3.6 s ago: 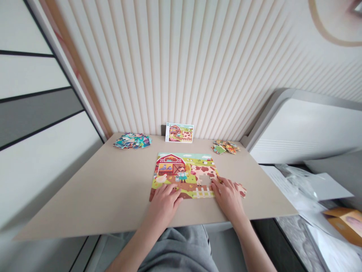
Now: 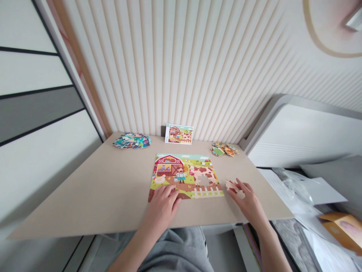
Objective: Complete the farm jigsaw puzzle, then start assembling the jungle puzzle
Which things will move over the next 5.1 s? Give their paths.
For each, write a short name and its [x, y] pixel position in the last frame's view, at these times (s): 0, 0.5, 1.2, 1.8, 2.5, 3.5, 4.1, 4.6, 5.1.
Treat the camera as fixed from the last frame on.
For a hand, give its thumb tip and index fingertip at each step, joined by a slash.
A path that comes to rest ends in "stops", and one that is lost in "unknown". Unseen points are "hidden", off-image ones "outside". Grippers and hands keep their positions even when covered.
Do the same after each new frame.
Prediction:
cow-patterned puzzle piece: [235, 190] [211, 182] [214, 183] [218, 183] [214, 180] [201, 177] [204, 181] stops
left hand: [178, 198]/[181, 192] [178, 198]/[181, 193] [178, 198]/[181, 193] [178, 198]/[181, 193] [178, 198]/[180, 192] [178, 198]/[181, 192] [175, 197]/[180, 192] [155, 180]/[158, 171] [157, 169]/[159, 159]
right hand: [231, 189]/[235, 178] [212, 187]/[211, 175] [215, 187]/[216, 177] [224, 182]/[225, 179] [221, 179]/[220, 177] [210, 181]/[208, 176] [210, 180]/[205, 177] [214, 179]/[211, 177] [207, 173]/[209, 165]

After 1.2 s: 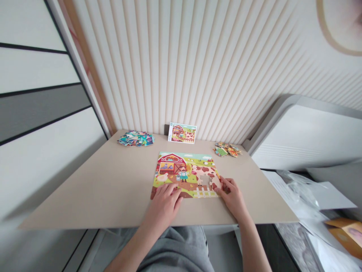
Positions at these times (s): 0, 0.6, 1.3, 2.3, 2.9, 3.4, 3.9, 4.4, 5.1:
farm jigsaw puzzle: [187, 175] [187, 175] [187, 175] [187, 175] [187, 175] [186, 175] [185, 174] [184, 168] [184, 169]
cow-patterned puzzle piece: [217, 184] [221, 183] [217, 180] [205, 178] [202, 175] stops
left hand: [180, 197]/[183, 192] [180, 197]/[183, 192] [180, 197]/[183, 191] [180, 197]/[183, 191] [178, 196]/[182, 191] [157, 178]/[160, 170] [160, 167]/[162, 157] [161, 161]/[164, 153] [180, 164]/[182, 155]
right hand: [217, 187]/[219, 177] [227, 183]/[228, 179] [224, 180]/[223, 178] [212, 181]/[210, 176] [213, 181]/[208, 177] [216, 179]/[213, 177] [210, 173]/[211, 165] [202, 167]/[207, 159] [192, 160]/[196, 152]

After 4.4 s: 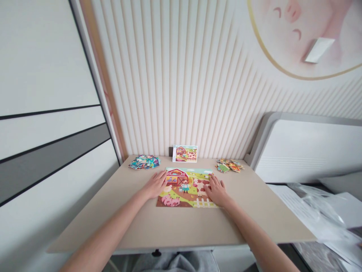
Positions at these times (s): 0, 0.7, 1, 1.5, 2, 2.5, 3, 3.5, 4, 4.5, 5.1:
left hand: [167, 181]/[169, 173] [185, 183]/[186, 174] [190, 183]/[192, 173] [178, 182]/[179, 173] [176, 181]/[177, 172] [180, 191]/[182, 177] [166, 200]/[172, 184] [156, 205]/[162, 183] [152, 194]/[158, 180] [147, 190]/[151, 182] [155, 198]/[163, 187]
right hand: [206, 185]/[210, 177] [195, 179]/[199, 171] [191, 178]/[191, 171] [202, 178]/[203, 172] [200, 176]/[202, 170] [189, 182]/[187, 173] [204, 194]/[201, 181] [216, 196]/[213, 182] [224, 192]/[222, 183] [226, 189]/[224, 185] [221, 192]/[218, 185]

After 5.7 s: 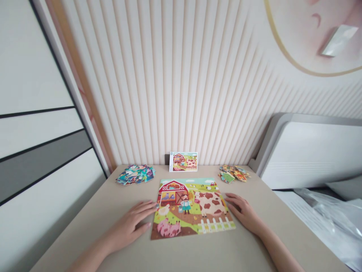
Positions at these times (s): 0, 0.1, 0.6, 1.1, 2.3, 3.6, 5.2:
farm jigsaw puzzle: [190, 205] [190, 205] [190, 205] [190, 205] [190, 205] [189, 205] [148, 227]
pile of yellow-green jungle puzzle pieces: [234, 175] [234, 175] [234, 175] [232, 174] [233, 186] [248, 216] [219, 218]
left hand: [148, 222]/[158, 207] [148, 222]/[158, 207] [148, 223]/[157, 207] [148, 224]/[157, 207] [149, 223]/[157, 205] [161, 228]/[165, 201] [104, 262]/[116, 230]
right hand: [230, 206]/[225, 200] [230, 205]/[225, 200] [238, 181]/[237, 173] [223, 170]/[227, 166] [223, 180]/[224, 175] [239, 215]/[231, 202] [203, 220]/[198, 204]

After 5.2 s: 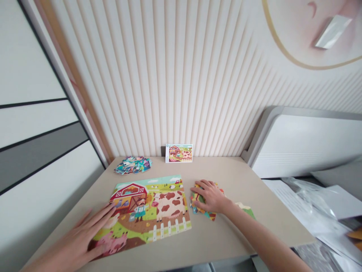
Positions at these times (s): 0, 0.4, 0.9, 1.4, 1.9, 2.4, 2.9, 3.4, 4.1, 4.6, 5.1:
farm jigsaw puzzle: [146, 211] [153, 202] [161, 196] [164, 193] [171, 190] [183, 183] [198, 177] [215, 173] [226, 170] [226, 169] [229, 170]
pile of yellow-green jungle puzzle pieces: [210, 202] [215, 209] [220, 214] [221, 213] [222, 215] [222, 218] [221, 219] [220, 218] [219, 214] stops
left hand: [108, 239]/[116, 213] [119, 232]/[125, 205] [136, 222]/[139, 200] [144, 220]/[143, 198] [153, 215]/[151, 196] [170, 205]/[167, 186] [190, 195]/[184, 179] [207, 189]/[201, 174] [214, 180]/[211, 167] [210, 184]/[209, 173] [214, 184]/[214, 173]
right hand: [195, 203]/[192, 190] [204, 217]/[195, 200] [211, 226]/[200, 202] [214, 227]/[202, 206] [216, 228]/[204, 207] [217, 227]/[206, 211] [217, 226]/[207, 211] [217, 226]/[207, 214] [221, 222]/[210, 204] [243, 182]/[243, 176] [250, 184]/[250, 178]

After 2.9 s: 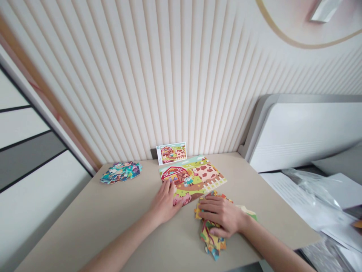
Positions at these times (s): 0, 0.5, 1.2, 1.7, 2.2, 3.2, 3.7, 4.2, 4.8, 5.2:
farm jigsaw puzzle: [191, 179] [210, 173] [221, 168] [221, 167] [225, 167] stops
pile of yellow-green jungle puzzle pieces: [218, 223] [216, 221] [215, 218] [217, 217] [217, 217] [185, 206] [161, 198] [158, 201] [155, 203] [140, 206]
left hand: [183, 199]/[176, 182] [201, 191]/[195, 175] [209, 180]/[205, 167] [204, 185]/[204, 173] [209, 185]/[208, 172] [172, 236]/[185, 208] [151, 214]/[161, 201] [152, 214]/[161, 191] [152, 209]/[158, 189] [149, 197]/[158, 186]
right hand: [210, 236]/[199, 218] [209, 235]/[199, 221] [213, 232]/[202, 210] [239, 180]/[240, 173] [247, 180]/[248, 174] [189, 210]/[189, 193] [168, 200]/[166, 189] [172, 204]/[168, 188] [182, 172]/[184, 170] [180, 154]/[183, 156]

